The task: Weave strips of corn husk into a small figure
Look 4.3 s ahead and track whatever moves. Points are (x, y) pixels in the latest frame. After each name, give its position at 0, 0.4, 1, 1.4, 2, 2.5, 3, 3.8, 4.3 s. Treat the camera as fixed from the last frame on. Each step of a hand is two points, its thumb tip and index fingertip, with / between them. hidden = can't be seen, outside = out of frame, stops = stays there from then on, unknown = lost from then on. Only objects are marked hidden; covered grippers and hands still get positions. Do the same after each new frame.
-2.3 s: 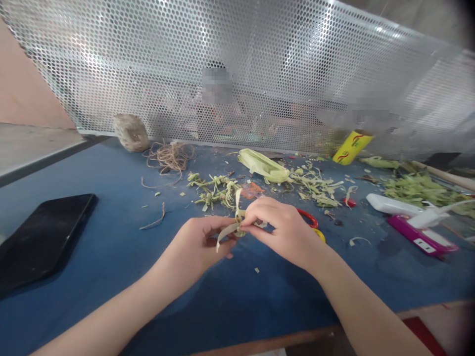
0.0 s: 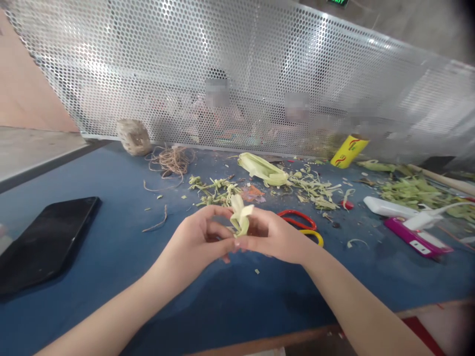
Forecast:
woven corn husk strips: (239, 226) (240, 224) (250, 210) (246, 213) (250, 207) (243, 217) (238, 215) (228, 223) (224, 215)
left hand: (241, 241)/(234, 224) (241, 240)/(220, 217) (243, 239)/(229, 215) (233, 228)/(230, 241) (238, 227)/(235, 232) (245, 235)/(231, 217) (242, 227)/(239, 214) (243, 228)/(239, 230) (234, 215)/(230, 227)
right hand: (235, 246)/(228, 227) (236, 240)/(237, 231) (244, 221)/(246, 210) (239, 225)/(240, 218) (246, 214)/(251, 207) (246, 207)/(233, 208) (242, 215)/(243, 213) (246, 216)/(241, 207) (249, 223)/(253, 231)

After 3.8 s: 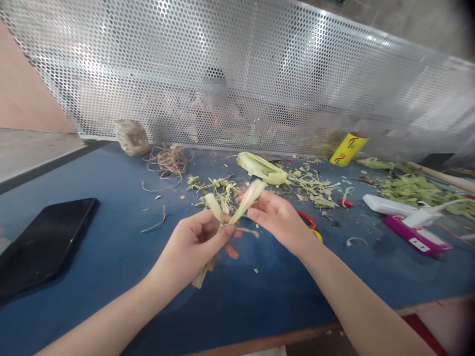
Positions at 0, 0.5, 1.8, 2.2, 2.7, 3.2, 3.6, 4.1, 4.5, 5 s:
woven corn husk strips: (226, 223) (222, 215) (232, 226) (236, 225) (238, 220) (233, 221) (233, 229) (233, 227) (228, 225) (228, 222)
left hand: (242, 228)/(237, 230) (232, 215)/(228, 227) (224, 218)/(220, 216) (238, 235)/(225, 209) (241, 237)/(236, 218) (239, 231)/(239, 227) (242, 234)/(243, 238) (238, 229)/(242, 243) (228, 221)/(226, 224) (228, 217)/(226, 236)
right hand: (244, 216)/(239, 207) (248, 223)/(252, 230) (231, 231)/(232, 233) (230, 232)/(233, 228) (234, 222)/(234, 220) (235, 223)/(231, 223) (239, 217)/(237, 222) (235, 224)/(229, 220) (226, 232)/(229, 241) (228, 230)/(228, 237)

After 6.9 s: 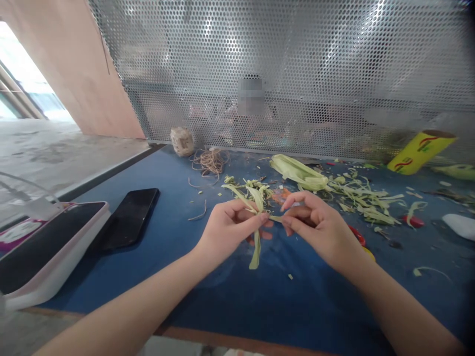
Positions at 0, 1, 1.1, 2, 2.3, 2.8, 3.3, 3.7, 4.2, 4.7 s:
woven corn husk strips: (263, 215) (262, 220) (261, 219) (264, 215) (266, 218) (266, 216) (267, 223) (267, 231) (272, 226) (270, 228)
left hand: (271, 216)/(265, 221) (266, 210)/(269, 217) (268, 215)/(268, 218) (271, 222)/(268, 222) (274, 225)/(269, 225) (271, 223)/(265, 218) (268, 223)/(260, 219) (274, 243)/(271, 241) (275, 234)/(276, 238) (275, 234)/(268, 241)
right hand: (283, 218)/(284, 210) (277, 233)/(266, 236) (277, 233)/(270, 238) (277, 215)/(276, 214) (276, 219)/(274, 219) (270, 216)/(273, 207) (282, 227)/(272, 228) (273, 236)/(271, 234) (277, 226)/(277, 215) (280, 223)/(280, 220)

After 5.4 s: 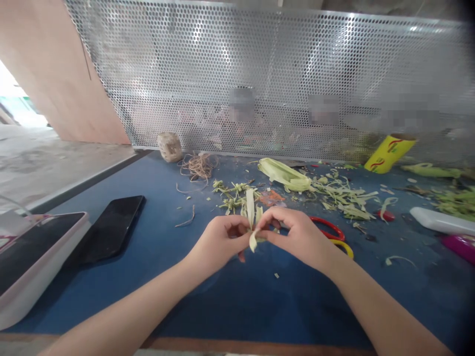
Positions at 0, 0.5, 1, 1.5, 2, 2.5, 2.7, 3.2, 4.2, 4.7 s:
woven corn husk strips: (253, 229) (255, 224) (260, 233) (255, 234) (258, 234) (253, 235) (252, 232) (261, 220) (267, 212) (262, 216)
left hand: (261, 236)/(254, 244) (260, 230)/(255, 248) (268, 237)/(265, 250) (264, 232)/(266, 244) (261, 235)/(266, 245) (259, 246)/(259, 248) (260, 242)/(252, 246) (261, 237)/(257, 237) (258, 228)/(245, 210) (259, 225)/(254, 219)
right hand: (261, 233)/(260, 233) (262, 233)/(268, 238) (265, 224)/(256, 227) (265, 235)/(258, 238) (269, 237)/(265, 244) (264, 239)/(265, 240) (263, 237)/(262, 235) (259, 237)/(260, 196) (265, 221)/(265, 210) (259, 228)/(259, 218)

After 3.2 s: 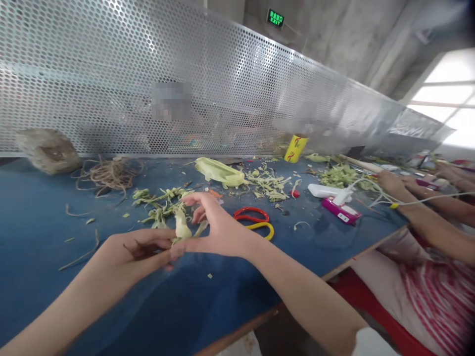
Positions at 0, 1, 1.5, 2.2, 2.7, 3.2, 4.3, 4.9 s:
woven corn husk strips: (183, 233) (190, 222) (184, 228) (179, 229) (179, 229) (178, 236) (154, 229) (172, 233)
left hand: (182, 252)/(180, 253) (179, 243)/(165, 225) (177, 240)/(177, 234) (182, 239)/(179, 230) (182, 238)/(179, 249) (187, 242)/(173, 260) (170, 229)/(165, 228) (176, 233)/(162, 231)
right hand: (177, 254)/(180, 207) (185, 234)/(188, 220) (179, 244)/(182, 231) (177, 228)/(174, 236) (179, 224)/(178, 227) (185, 217)/(192, 220) (189, 226)/(189, 241) (168, 245)/(170, 244)

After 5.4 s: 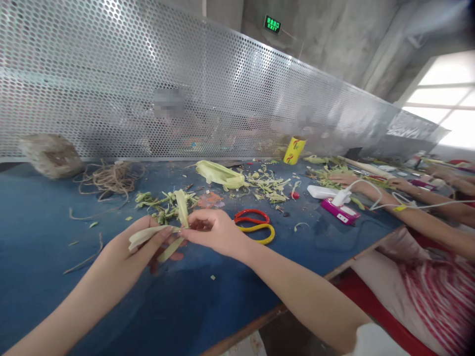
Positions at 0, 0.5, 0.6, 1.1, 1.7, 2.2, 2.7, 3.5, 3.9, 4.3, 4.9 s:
woven corn husk strips: (180, 229) (182, 229) (185, 227) (184, 234) (188, 218) (183, 226) (183, 230) (182, 237) (168, 238) (173, 238) (177, 234)
left hand: (177, 230)/(162, 243) (188, 242)/(174, 224) (187, 242)/(174, 224) (187, 241)/(182, 236) (178, 234)/(173, 247) (188, 237)/(188, 229) (185, 240)/(179, 258) (190, 241)/(189, 241) (183, 241)/(180, 244) (182, 238)/(179, 252) (175, 233)/(166, 240)
right hand: (180, 235)/(182, 238) (177, 241)/(183, 236) (177, 240)/(185, 236) (178, 240)/(183, 239) (185, 222)/(189, 222) (184, 233)/(174, 226) (186, 226)/(183, 225) (184, 224)/(183, 221) (183, 241)/(179, 236) (195, 237)/(200, 239) (182, 247)/(173, 241)

